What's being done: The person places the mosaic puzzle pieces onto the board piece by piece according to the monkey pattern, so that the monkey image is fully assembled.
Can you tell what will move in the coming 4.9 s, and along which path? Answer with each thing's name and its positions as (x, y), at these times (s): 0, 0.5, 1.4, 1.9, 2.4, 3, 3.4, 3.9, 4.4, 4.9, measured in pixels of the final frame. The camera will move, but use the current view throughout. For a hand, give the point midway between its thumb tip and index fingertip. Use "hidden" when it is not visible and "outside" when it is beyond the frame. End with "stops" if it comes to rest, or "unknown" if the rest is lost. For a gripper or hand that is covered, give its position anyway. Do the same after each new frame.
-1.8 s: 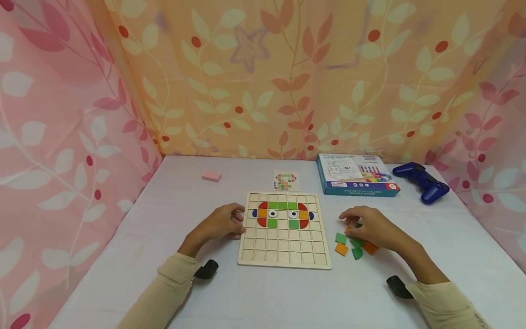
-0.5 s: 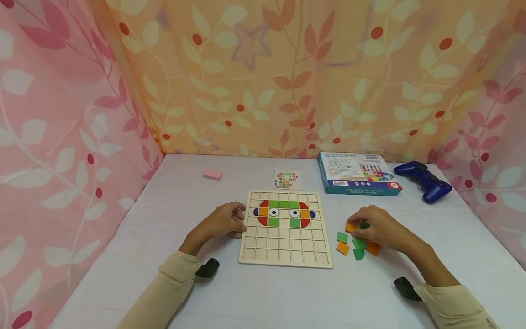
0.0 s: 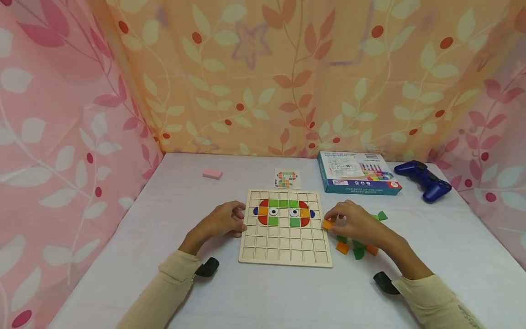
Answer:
orange square tile: (327, 225) (299, 225) (274, 230) stops
right hand: (325, 227) (297, 228) (271, 232) (271, 233) (284, 232) (326, 228) (350, 232) (360, 236) (362, 238) (354, 233)

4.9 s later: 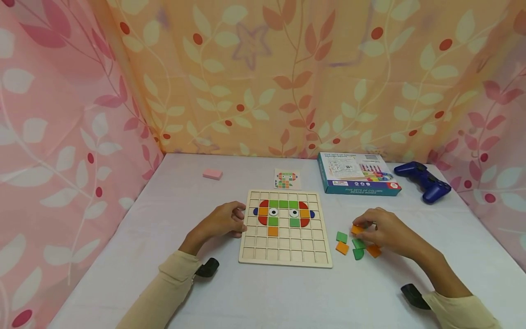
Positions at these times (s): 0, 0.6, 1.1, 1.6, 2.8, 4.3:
orange square tile: (358, 230) (323, 229) (302, 231) (288, 231) (284, 232) (284, 232)
right hand: (353, 234) (319, 231) (298, 234) (284, 234) (298, 231) (376, 244)

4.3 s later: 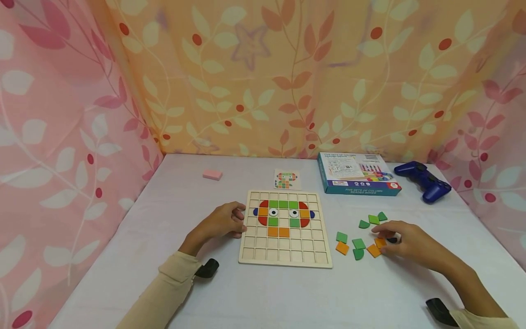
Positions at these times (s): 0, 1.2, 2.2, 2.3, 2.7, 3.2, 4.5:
orange square tile: (381, 243) (360, 237) (307, 234) (302, 234) (289, 238) (286, 242) (284, 244)
right hand: (376, 244) (359, 241) (305, 237) (301, 238) (287, 241) (282, 245) (291, 242)

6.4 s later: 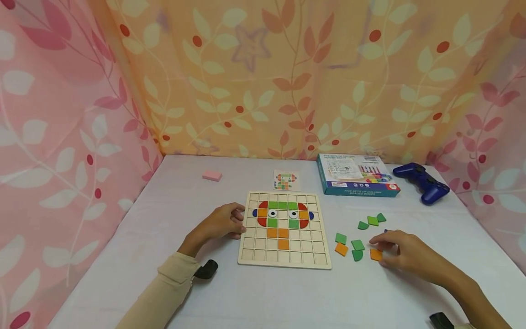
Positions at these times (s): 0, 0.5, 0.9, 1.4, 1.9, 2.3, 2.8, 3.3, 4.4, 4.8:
orange square tile: (376, 255) (370, 250) (347, 243) (315, 245) (292, 249) (285, 253) stops
right hand: (374, 257) (369, 253) (344, 247) (312, 249) (288, 254) (282, 257) (282, 257) (284, 256) (332, 236) (334, 239)

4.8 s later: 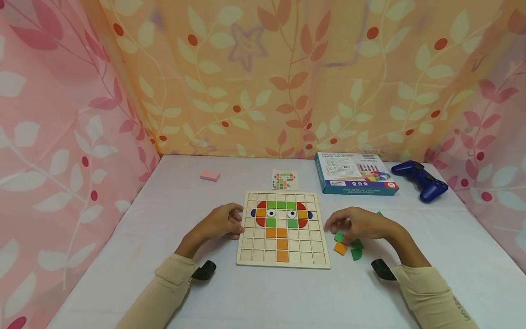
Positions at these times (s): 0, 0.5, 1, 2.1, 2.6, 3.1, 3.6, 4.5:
green square tile: (339, 237) (339, 233) (337, 231) (306, 237) (289, 246) (272, 253) stops
right hand: (333, 238) (336, 236) (336, 236) (305, 240) (287, 251) (270, 257) (268, 259) (301, 245)

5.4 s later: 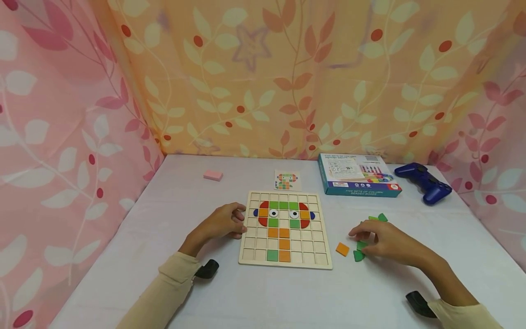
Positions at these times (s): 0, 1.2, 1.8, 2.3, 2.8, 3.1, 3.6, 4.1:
green square tile: (361, 246) (358, 241) (327, 239) (300, 241) (282, 242) (276, 243) stops
right hand: (355, 247) (356, 245) (325, 241) (298, 245) (279, 245) (272, 246) (270, 246) (276, 241)

